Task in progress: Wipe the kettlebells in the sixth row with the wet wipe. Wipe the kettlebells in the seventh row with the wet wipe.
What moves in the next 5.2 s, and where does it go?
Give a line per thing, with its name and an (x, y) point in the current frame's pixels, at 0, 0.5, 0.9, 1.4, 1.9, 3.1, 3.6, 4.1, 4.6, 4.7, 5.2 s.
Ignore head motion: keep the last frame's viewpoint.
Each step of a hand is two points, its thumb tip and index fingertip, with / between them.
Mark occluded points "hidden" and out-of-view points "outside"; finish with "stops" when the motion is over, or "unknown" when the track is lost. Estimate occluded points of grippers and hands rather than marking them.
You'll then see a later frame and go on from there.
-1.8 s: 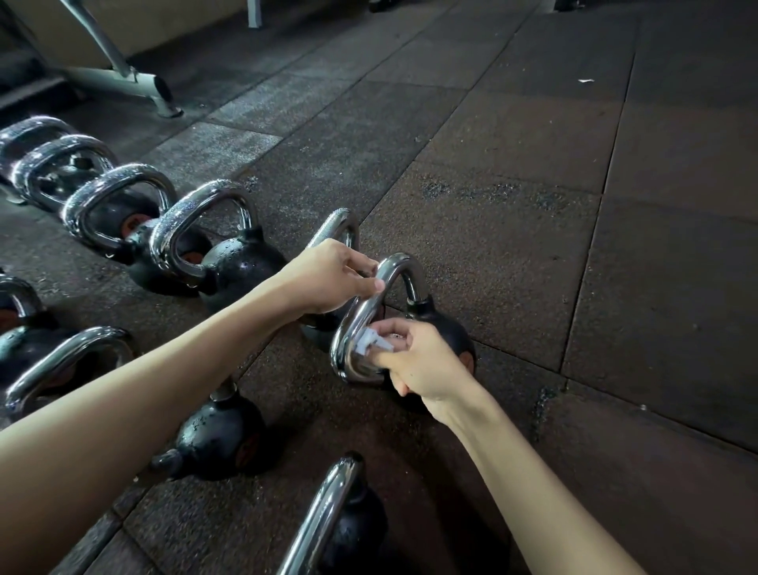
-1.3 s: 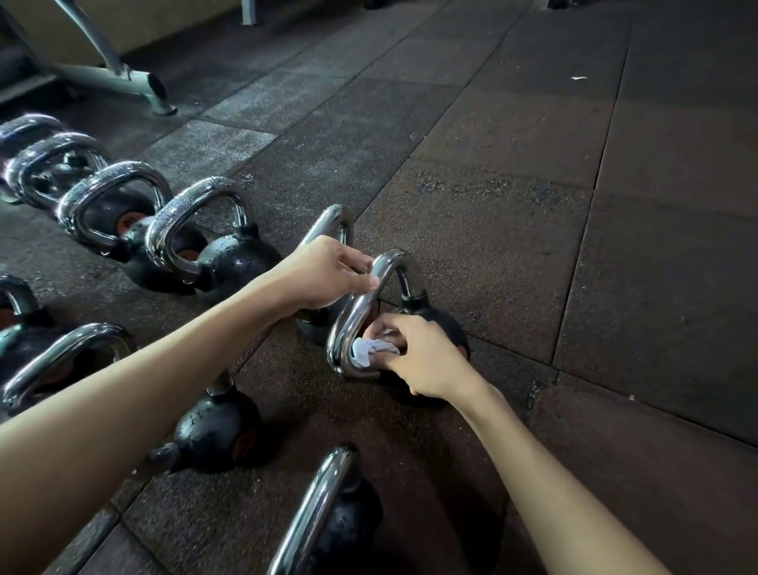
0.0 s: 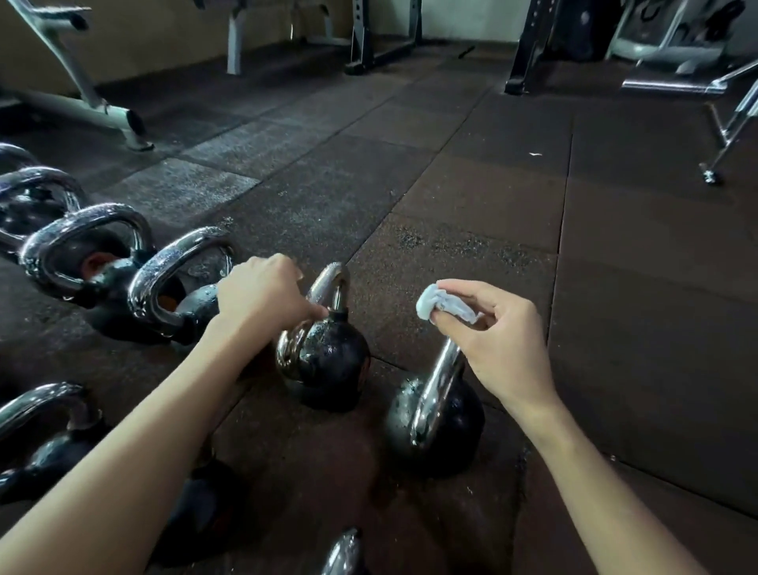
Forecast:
white wet wipe: (442, 303) (331, 270) (330, 264) (314, 284) (320, 280) (307, 298) (304, 302) (328, 314) (353, 263) (352, 267) (301, 273)
small black kettlebell with chrome handle: (322, 347) (277, 336) (280, 333) (298, 340) (313, 335) (292, 354) (290, 359) (296, 356) (321, 347) (321, 344) (305, 339)
left hand: (331, 312)/(300, 295) (319, 324)/(306, 314) (324, 324)/(322, 302) (326, 320)/(315, 311) (331, 315)/(311, 304) (285, 356)/(277, 331) (274, 371)/(269, 342) (287, 356)/(280, 336) (334, 304)/(313, 297) (334, 304)/(319, 286) (315, 283)/(305, 253)
right hand: (434, 315)/(435, 287) (330, 279)/(322, 258) (332, 268)/(323, 257) (316, 292)/(307, 274) (323, 287)/(321, 265) (312, 310)/(307, 288) (307, 311)/(302, 292) (329, 333)/(326, 315) (350, 268)/(351, 258) (350, 269)/(352, 266) (311, 284)/(304, 284)

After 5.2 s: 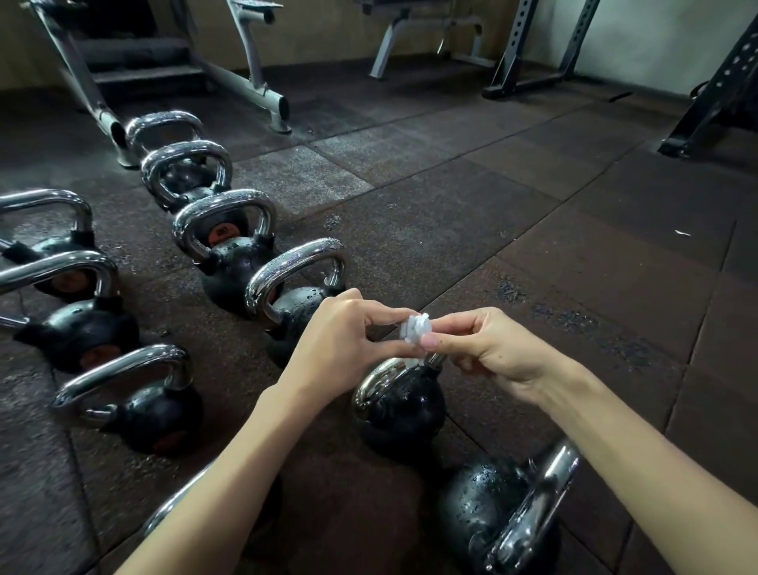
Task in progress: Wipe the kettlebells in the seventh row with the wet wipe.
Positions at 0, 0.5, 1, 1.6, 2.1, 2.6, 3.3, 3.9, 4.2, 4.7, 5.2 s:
white wet wipe: (417, 330) (414, 348) (445, 345) (412, 359) (419, 371) (377, 336) (435, 315) (490, 344) (452, 347) (425, 335) (415, 306)
small black kettlebell with chrome handle: (400, 400) (402, 399) (415, 399) (420, 390) (429, 388) (412, 391) (406, 401) (404, 397) (398, 387) (388, 378) (380, 371)
left hand: (430, 348)/(426, 309) (429, 357)/(423, 338) (456, 352)/(447, 341) (422, 373)/(414, 338) (431, 386)/(425, 367) (389, 350)/(381, 336) (443, 319)/(430, 328) (439, 350)/(417, 340) (424, 328)/(414, 318) (403, 308)/(394, 299) (386, 297)/(381, 296)
right hand: (424, 346)/(414, 339) (435, 350)/(417, 333) (453, 344)/(439, 326) (465, 339)/(453, 309) (486, 347)/(475, 319) (453, 343)/(436, 318) (438, 336)/(433, 293) (485, 342)/(496, 330) (454, 344)/(459, 338) (423, 328)/(430, 328) (409, 300)/(419, 299)

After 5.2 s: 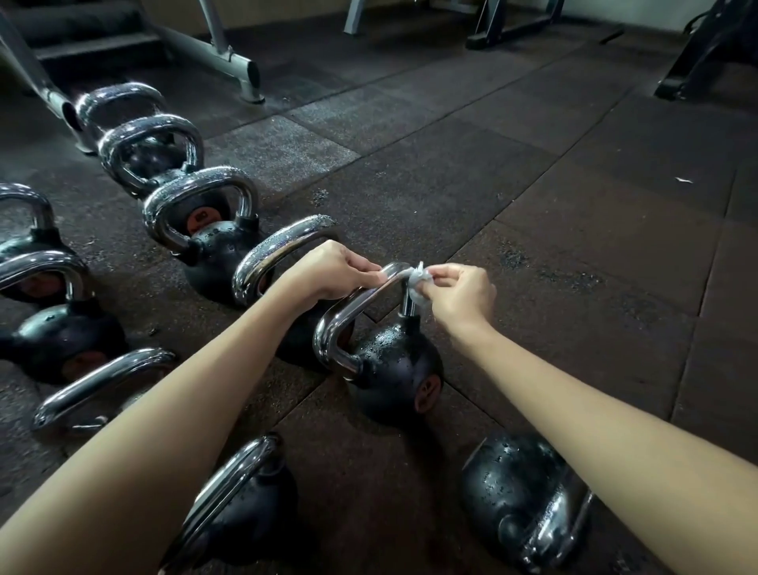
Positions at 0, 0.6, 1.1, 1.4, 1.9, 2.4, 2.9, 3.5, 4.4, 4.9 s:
white wet wipe: (419, 282) (382, 296) (367, 310) (344, 334) (348, 368) (358, 372) (494, 331) (428, 302) (375, 304) (387, 307)
small black kettlebell with chrome handle: (388, 356) (381, 358) (383, 359) (380, 353) (387, 346) (382, 353) (408, 387) (406, 398) (404, 388) (407, 390)
left hand: (388, 276)/(382, 275) (383, 277)/(379, 274) (400, 278)/(391, 276) (401, 277)/(388, 276) (399, 277)/(387, 275) (405, 282)/(391, 283) (450, 314)/(433, 301) (429, 329)/(438, 277) (384, 313)/(379, 287) (393, 317)/(390, 294)
right hand: (412, 277)/(423, 274) (378, 291)/(387, 282) (371, 309)/(378, 301) (347, 337)/(353, 328) (345, 370)/(352, 360) (363, 372)/(371, 359) (488, 332)/(503, 322) (425, 307)/(425, 302) (395, 336)/(462, 287) (385, 333)/(436, 287)

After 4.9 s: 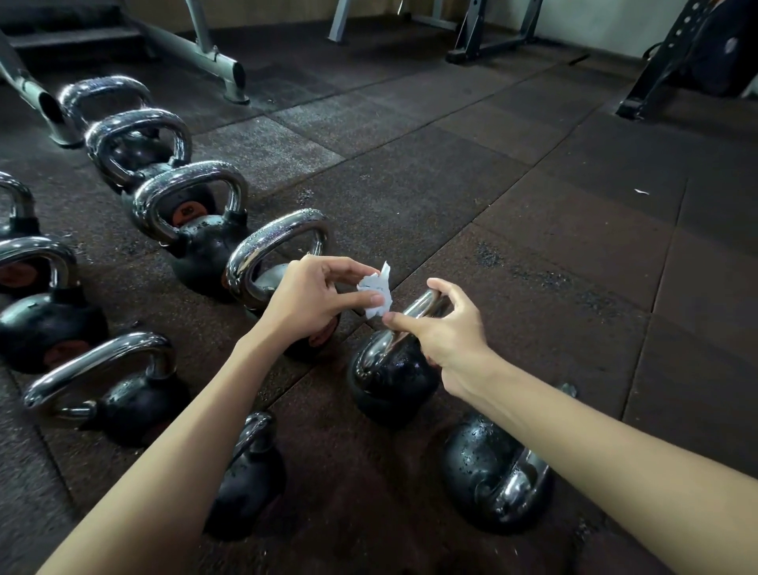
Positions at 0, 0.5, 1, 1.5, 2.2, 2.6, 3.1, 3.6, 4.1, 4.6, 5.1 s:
white wet wipe: (375, 292) (434, 328) (446, 338) (459, 329) (466, 328) (476, 320) (467, 329) (435, 353) (392, 405) (382, 395) (344, 308)
small black kettlebell with chrome handle: (393, 368) (416, 393) (411, 389) (415, 394) (416, 389) (413, 388) (410, 385) (409, 387) (414, 384) (411, 378) (391, 367)
left hand: (381, 300)/(378, 280) (438, 336)/(436, 313) (455, 337)/(451, 325) (464, 332)/(464, 327) (460, 341)/(466, 320) (473, 329)/(477, 313) (465, 341)/(470, 318) (424, 371)/(432, 346) (383, 422)/(396, 392) (367, 403)/(387, 387) (341, 327)/(343, 296)
right hand: (373, 314)/(420, 275) (432, 412)/(484, 329) (433, 393)/(489, 320) (440, 396)/(495, 321) (453, 395)/(486, 317) (457, 389)/(491, 316) (450, 381)/(481, 314) (447, 375)/(477, 310) (449, 375)/(479, 311) (437, 363)/(466, 303) (404, 327)/(434, 286)

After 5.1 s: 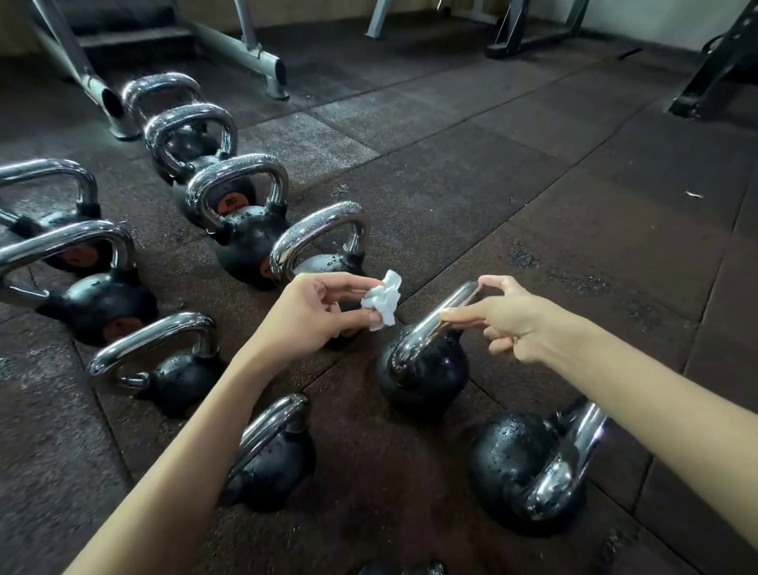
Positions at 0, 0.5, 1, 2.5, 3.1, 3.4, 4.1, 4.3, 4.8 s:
white wet wipe: (383, 299) (487, 293) (499, 328) (372, 336) (376, 332) (368, 324) (379, 305) (383, 305) (428, 285)
small black kettlebell with chrome handle: (424, 360) (433, 362) (435, 356) (398, 339) (402, 339) (394, 337) (387, 339) (390, 339) (399, 342)
left hand: (379, 317)/(382, 287) (481, 297)/(478, 289) (461, 319)/(450, 285) (387, 303)/(390, 275) (397, 298)/(398, 273) (384, 296)/(386, 271) (375, 291)/(376, 271) (385, 290)/(386, 269) (399, 297)/(397, 274)
right hand: (440, 321)/(470, 283) (479, 319)/(479, 279) (497, 339)/(497, 323) (376, 344)/(373, 329) (369, 335)/(369, 326) (359, 329)/(364, 316) (365, 310)/(375, 298) (371, 307)/(379, 298) (420, 281)/(424, 280)

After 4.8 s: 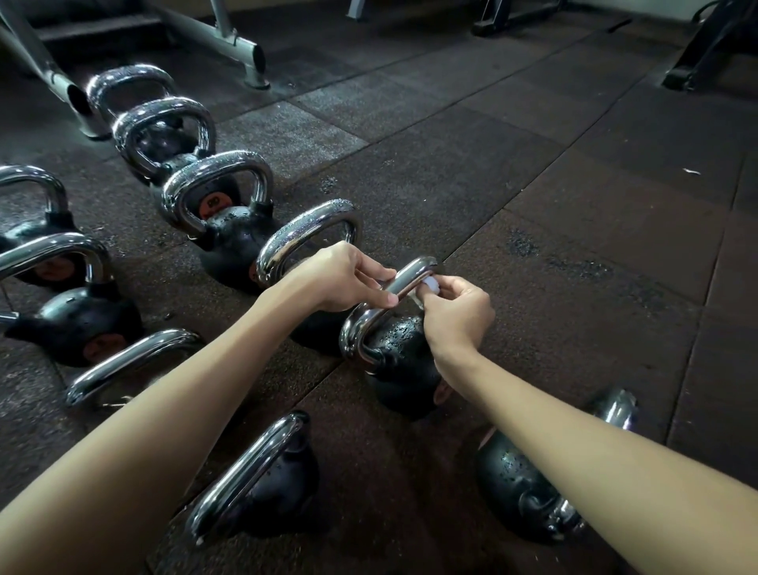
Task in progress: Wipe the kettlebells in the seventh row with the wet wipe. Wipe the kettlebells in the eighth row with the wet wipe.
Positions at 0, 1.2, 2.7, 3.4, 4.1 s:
white wet wipe: (428, 286) (437, 306) (335, 177) (309, 193) (333, 192)
left hand: (398, 302)/(394, 276) (421, 304)/(411, 277) (295, 237)/(283, 210) (296, 237)/(293, 225) (302, 234)/(298, 225)
right hand: (419, 282)/(423, 280) (433, 300)/(444, 312) (322, 176)/(339, 174) (315, 203)/(317, 203) (331, 196)/(329, 180)

